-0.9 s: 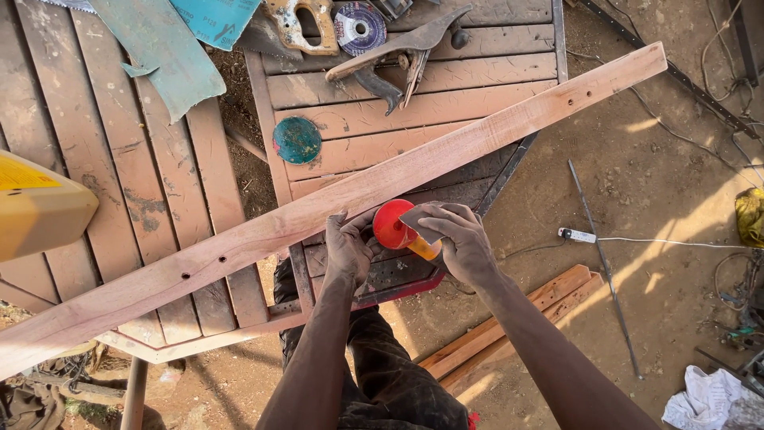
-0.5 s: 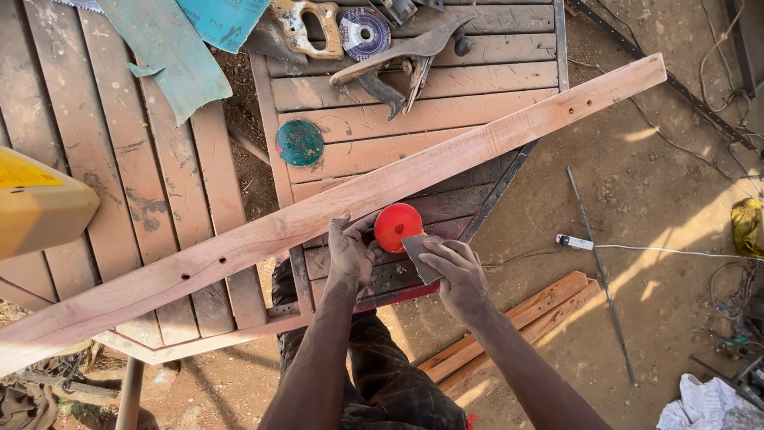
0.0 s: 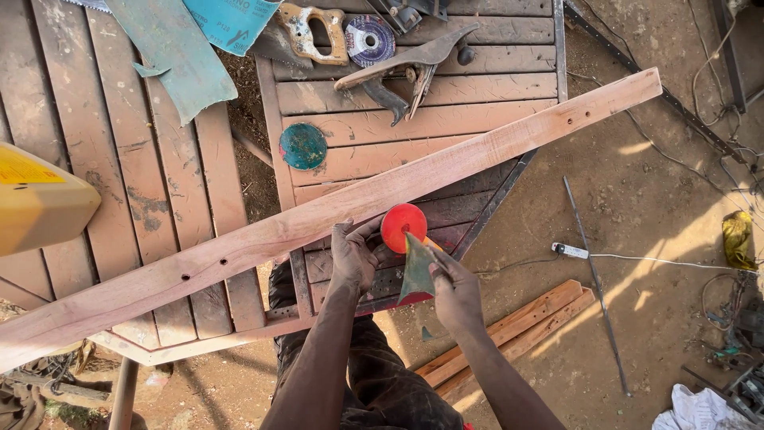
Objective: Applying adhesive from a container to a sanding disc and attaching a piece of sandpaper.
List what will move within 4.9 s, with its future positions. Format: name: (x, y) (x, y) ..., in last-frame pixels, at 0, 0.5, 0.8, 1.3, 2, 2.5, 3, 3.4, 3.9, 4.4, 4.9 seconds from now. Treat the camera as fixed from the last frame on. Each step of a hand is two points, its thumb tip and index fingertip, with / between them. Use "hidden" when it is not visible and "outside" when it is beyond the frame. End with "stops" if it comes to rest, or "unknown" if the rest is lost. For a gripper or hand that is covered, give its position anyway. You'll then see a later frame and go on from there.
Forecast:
orange angle grinder with red disc: (417, 240) (414, 240) (413, 215) (413, 238) (413, 223) (417, 237) (415, 239) (418, 242) (419, 244) (423, 244) (432, 244)
dark green sandpaper piece: (417, 270) (420, 235) (389, 226) (429, 249) (391, 240) (413, 265) (425, 243) (404, 263) (414, 295) (473, 309) (516, 274)
right hand: (434, 271)/(423, 251) (429, 216)/(420, 198) (404, 245)/(391, 220) (437, 253)/(423, 230) (409, 256)/(391, 233) (435, 276)/(411, 261) (442, 255)/(423, 238) (418, 277)/(404, 258) (431, 295)/(417, 271) (483, 297)/(478, 290) (526, 268)/(529, 267)

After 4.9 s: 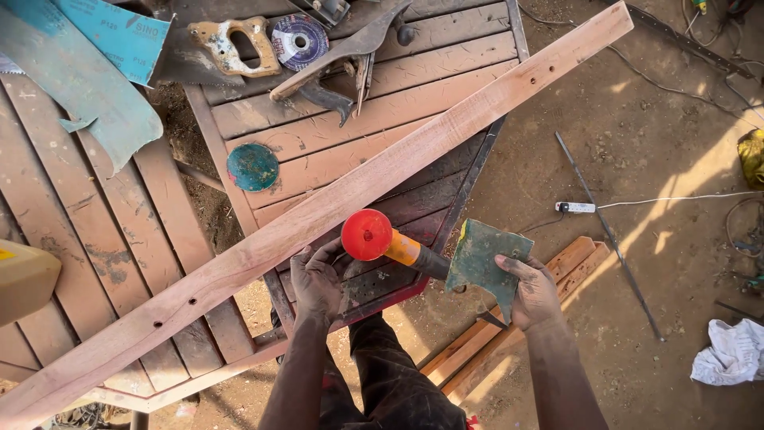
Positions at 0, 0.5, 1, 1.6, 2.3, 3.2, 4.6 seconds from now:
orange angle grinder with red disc: (395, 246) (396, 243) (389, 237) (385, 236) (382, 234) (390, 232) (567, 411)
dark green sandpaper piece: (487, 263) (470, 247) (432, 238) (421, 232) (412, 224) (427, 231) outside
left hand: (306, 252)/(344, 240) (309, 250)/(344, 239) (329, 237)/(342, 230) (341, 234)/(345, 229) (341, 238)/(346, 233) (355, 247)/(348, 219) (528, 337)/(522, 322)
right hand: (496, 255)/(500, 253) (479, 240)/(485, 235) (433, 234)/(438, 225) (428, 230)/(429, 215) (420, 217)/(411, 200) (429, 220)/(425, 207) outside

